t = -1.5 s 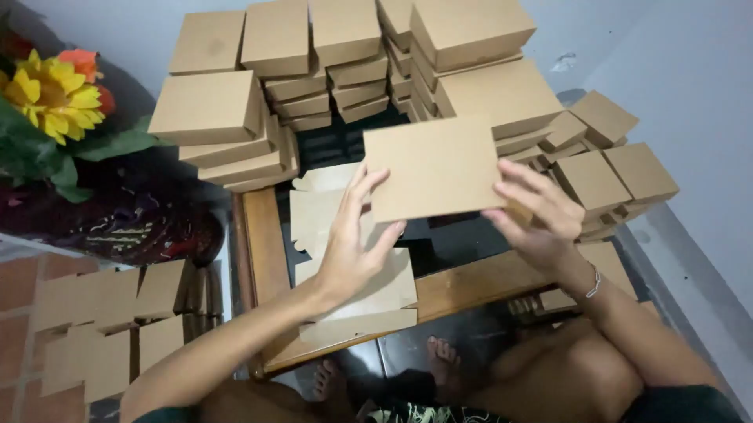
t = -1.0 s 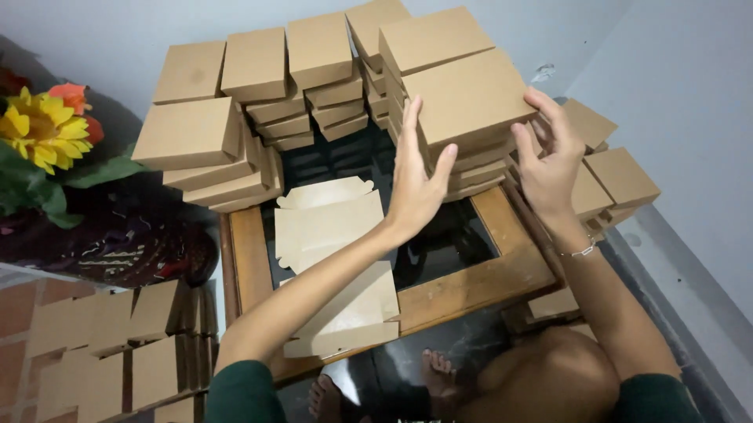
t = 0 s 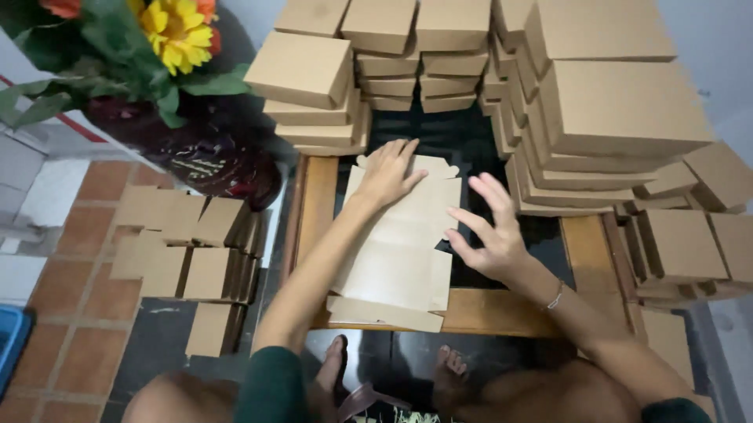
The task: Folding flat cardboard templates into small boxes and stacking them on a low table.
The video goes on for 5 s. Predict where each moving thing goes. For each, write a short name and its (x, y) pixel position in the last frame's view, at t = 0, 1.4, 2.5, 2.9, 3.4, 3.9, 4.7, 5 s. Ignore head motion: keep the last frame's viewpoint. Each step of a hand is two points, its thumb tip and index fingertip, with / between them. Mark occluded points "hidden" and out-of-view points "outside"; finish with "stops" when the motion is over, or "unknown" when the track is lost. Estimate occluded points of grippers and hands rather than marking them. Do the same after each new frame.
die-cut cardboard box template: (397, 239) (415, 228) (410, 235) stops
left hand: (425, 176)/(417, 141) (423, 147)/(429, 146) (416, 155)/(423, 151) (416, 160)/(422, 149) (417, 159)/(419, 150) (414, 171)/(412, 156) (399, 168)/(401, 172) (395, 167)/(397, 171)
right hand: (445, 229)/(449, 208) (426, 158)/(429, 144) (426, 160)/(428, 149) (421, 171)/(429, 152) (422, 170)/(431, 150) (435, 175)/(439, 164) (444, 178)/(430, 176) (449, 176)/(434, 178)

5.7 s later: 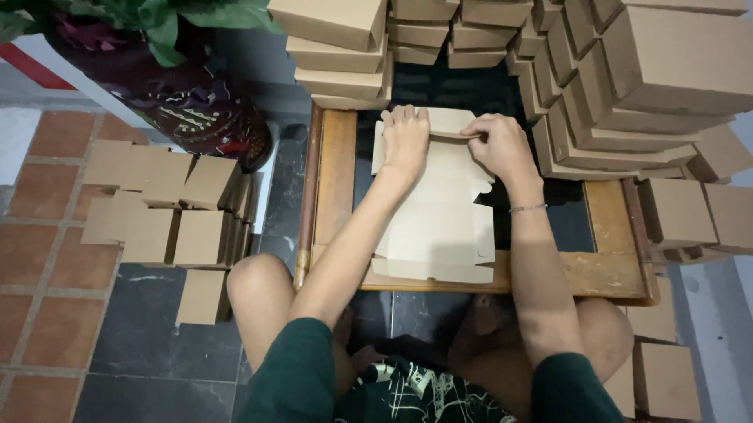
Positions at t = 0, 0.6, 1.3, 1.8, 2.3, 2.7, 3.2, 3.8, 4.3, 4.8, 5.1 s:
left hand: (414, 125)/(418, 121) (462, 155)/(452, 136) (482, 182)/(474, 147) (485, 193)/(483, 161) (481, 200)/(464, 184) (476, 195)/(464, 184) (468, 191)/(462, 186) (481, 193)/(466, 172) (450, 160)/(445, 154) (426, 156)/(425, 136) (417, 164)/(414, 129)
right hand: (471, 136)/(461, 137) (463, 136)/(464, 139) (468, 139)/(472, 133) (465, 137)/(475, 135) (417, 132)/(432, 127) (396, 130)/(415, 120) (396, 130)/(419, 119) (422, 136)/(440, 133) (451, 138)/(470, 140) (461, 139)/(483, 146) (470, 135)/(489, 145)

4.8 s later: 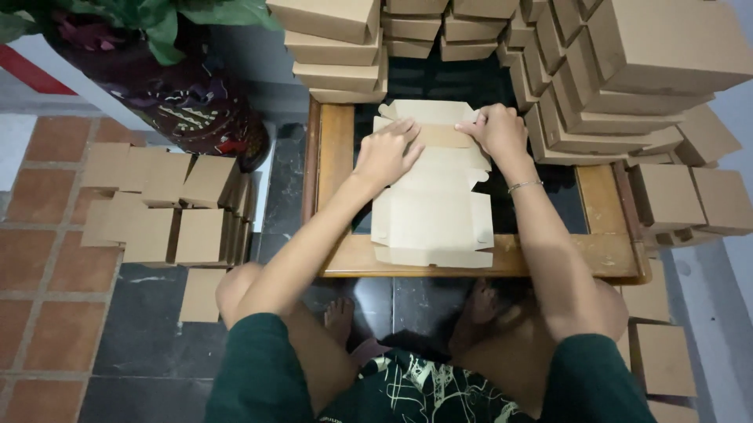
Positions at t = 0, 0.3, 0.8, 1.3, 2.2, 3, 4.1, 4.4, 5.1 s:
left hand: (423, 146)/(421, 127) (414, 154)/(410, 121) (416, 155)/(410, 126) (412, 154)/(410, 117) (413, 155)/(411, 119) (414, 154)/(411, 130) (416, 154)/(413, 127) (414, 152)/(411, 136) (460, 215)/(457, 176)
right hand: (456, 130)/(478, 135) (465, 125)/(483, 134) (460, 119)/(476, 99) (445, 127)/(453, 131) (446, 132)/(454, 133) (446, 129)/(462, 107) (441, 140)/(448, 135) (442, 136)/(462, 103) (449, 127)/(446, 125)

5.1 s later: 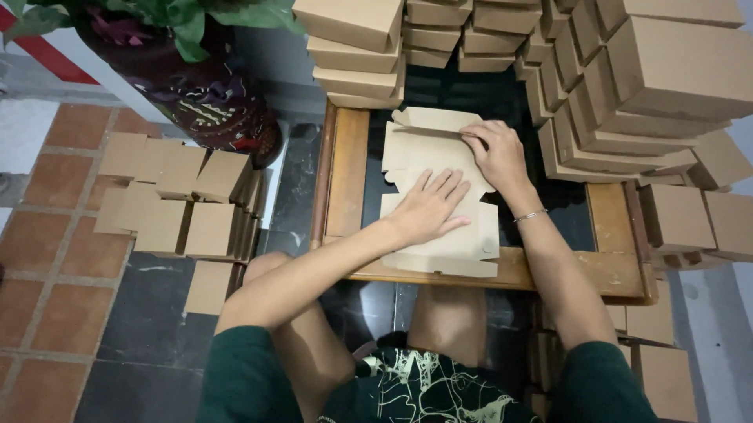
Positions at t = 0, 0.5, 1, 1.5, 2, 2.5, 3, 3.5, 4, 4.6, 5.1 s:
die-cut cardboard box template: (441, 197) (441, 194) (441, 192) (454, 180) (446, 171) (444, 174) (444, 173) (445, 183) (445, 192) stops
left hand: (470, 223)/(468, 185) (470, 224)/(469, 185) (469, 222)/(468, 185) (486, 231)/(486, 200) (464, 212)/(461, 174) (467, 202)/(457, 165) (466, 201)/(456, 165) (473, 200)/(452, 188) (493, 248)/(491, 242) (444, 188)/(441, 149) (435, 165)/(426, 148)
right hand: (463, 136)/(460, 134) (471, 128)/(471, 125) (477, 137)/(493, 101) (486, 143)/(494, 117) (474, 131)/(500, 120) (491, 133)/(482, 123) (539, 116)/(483, 125) (475, 139)/(461, 142) (454, 167)/(456, 149) (451, 169)/(451, 149) (455, 161)/(460, 149)

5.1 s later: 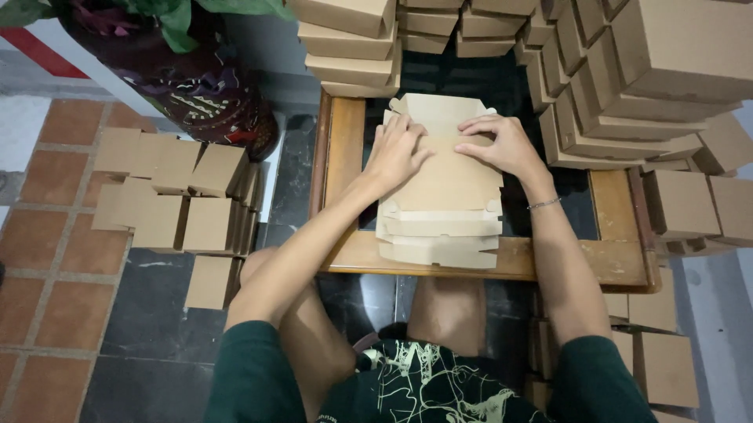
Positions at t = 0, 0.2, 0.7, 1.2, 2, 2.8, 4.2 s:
left hand: (434, 155)/(425, 137) (433, 138)/(430, 141) (437, 139)/(438, 138) (434, 142)/(434, 141) (470, 198)/(475, 168) (473, 198)/(471, 174) (482, 216)/(474, 168)
right hand: (454, 150)/(459, 138) (462, 143)/(465, 141) (463, 145)/(470, 139) (473, 143)/(478, 137) (468, 145)/(473, 140) (430, 140)/(445, 137) (464, 147)/(486, 143)

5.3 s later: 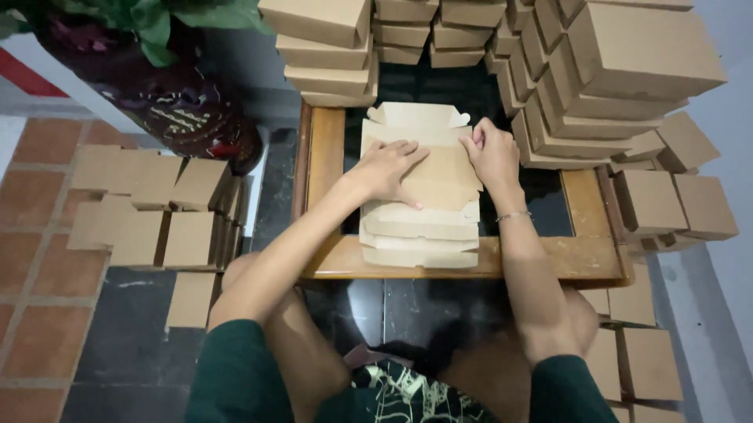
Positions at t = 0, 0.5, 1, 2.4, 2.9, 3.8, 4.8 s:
left hand: (422, 210)/(429, 152) (422, 160)/(421, 142) (414, 138)/(423, 128) (425, 147)/(420, 146) (430, 144)/(432, 152) (426, 168)/(436, 143) (430, 174)/(438, 146)
right hand: (460, 141)/(478, 144) (492, 109)/(495, 132) (489, 126)/(483, 142) (405, 193)/(410, 165) (400, 185)/(409, 171) (419, 221)/(428, 208) (433, 182)/(433, 146)

